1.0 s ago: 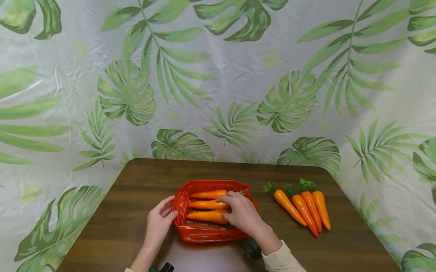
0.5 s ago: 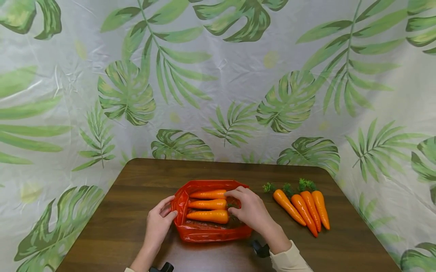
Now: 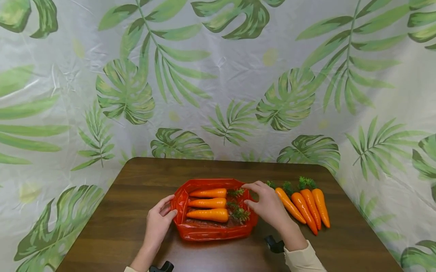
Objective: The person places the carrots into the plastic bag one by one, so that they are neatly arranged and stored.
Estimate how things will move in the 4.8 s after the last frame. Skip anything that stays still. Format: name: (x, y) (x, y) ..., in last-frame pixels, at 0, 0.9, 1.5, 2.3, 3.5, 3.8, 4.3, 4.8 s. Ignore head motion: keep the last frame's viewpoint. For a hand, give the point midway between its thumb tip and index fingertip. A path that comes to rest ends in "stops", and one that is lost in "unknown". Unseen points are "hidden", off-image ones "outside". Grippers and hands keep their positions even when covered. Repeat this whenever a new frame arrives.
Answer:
orange carrot with green top: (290, 206) (290, 206) (288, 205) (272, 205) (274, 203) (278, 201) (282, 197) (273, 196)
right hand: (246, 194) (276, 192) (276, 196) (276, 199) (278, 203) (284, 202) (289, 198) (280, 197)

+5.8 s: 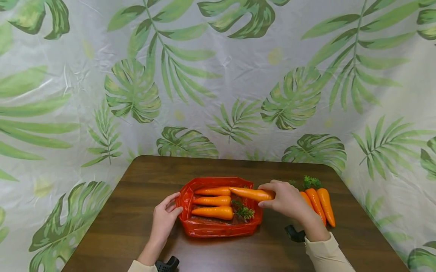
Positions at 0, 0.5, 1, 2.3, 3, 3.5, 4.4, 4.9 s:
orange carrot with green top: (253, 194) (242, 197) (229, 202) (216, 214) (215, 218) (214, 222) stops
right hand: (260, 196) (249, 200) (237, 204) (224, 214) (223, 216) (224, 222) (242, 204) (261, 198)

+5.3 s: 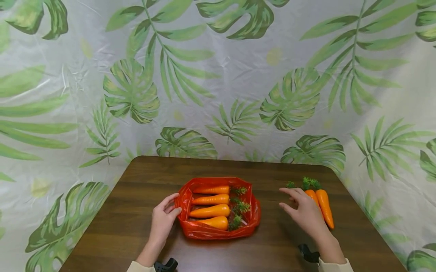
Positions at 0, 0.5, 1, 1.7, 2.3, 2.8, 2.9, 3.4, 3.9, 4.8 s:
orange carrot with green top: (307, 210) (307, 210) (306, 208) (301, 209) (300, 208) (298, 205) (298, 205) (291, 201) (278, 190) (250, 185)
right hand: (281, 196) (291, 197) (299, 199) (299, 205) (300, 206) (298, 203) (298, 202) (292, 199) (277, 188) (249, 185)

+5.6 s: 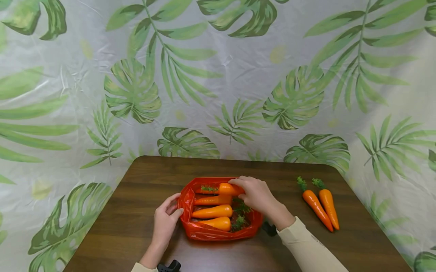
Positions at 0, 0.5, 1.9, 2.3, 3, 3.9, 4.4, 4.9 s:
orange carrot with green top: (237, 190) (232, 190) (223, 190) stops
right hand: (236, 190) (232, 188) (226, 188) (235, 183) (258, 185) (291, 191) (303, 195) (308, 198)

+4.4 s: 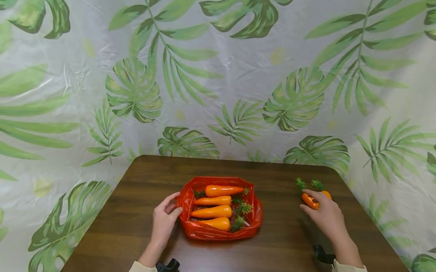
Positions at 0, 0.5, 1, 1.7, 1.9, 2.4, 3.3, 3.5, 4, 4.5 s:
orange carrot with green top: (315, 206) (316, 206) (315, 207) (309, 207) (306, 207) (305, 208) (304, 205) (302, 204) (298, 199) (293, 195)
right hand: (302, 196) (307, 199) (309, 202) (308, 205) (307, 204) (308, 208) (306, 206) (305, 205) (301, 200) (297, 196)

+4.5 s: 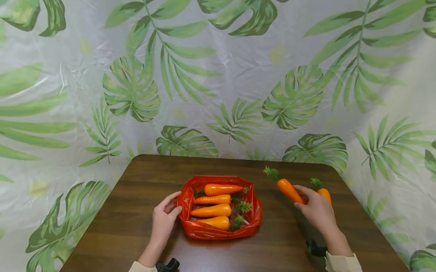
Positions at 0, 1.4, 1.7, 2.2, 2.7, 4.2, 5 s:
orange carrot with green top: (292, 193) (270, 183) (261, 183) (248, 188) (239, 192) (220, 200) (222, 200)
right hand: (296, 194) (273, 184) (264, 185) (253, 189) (244, 193) (226, 199) (232, 194)

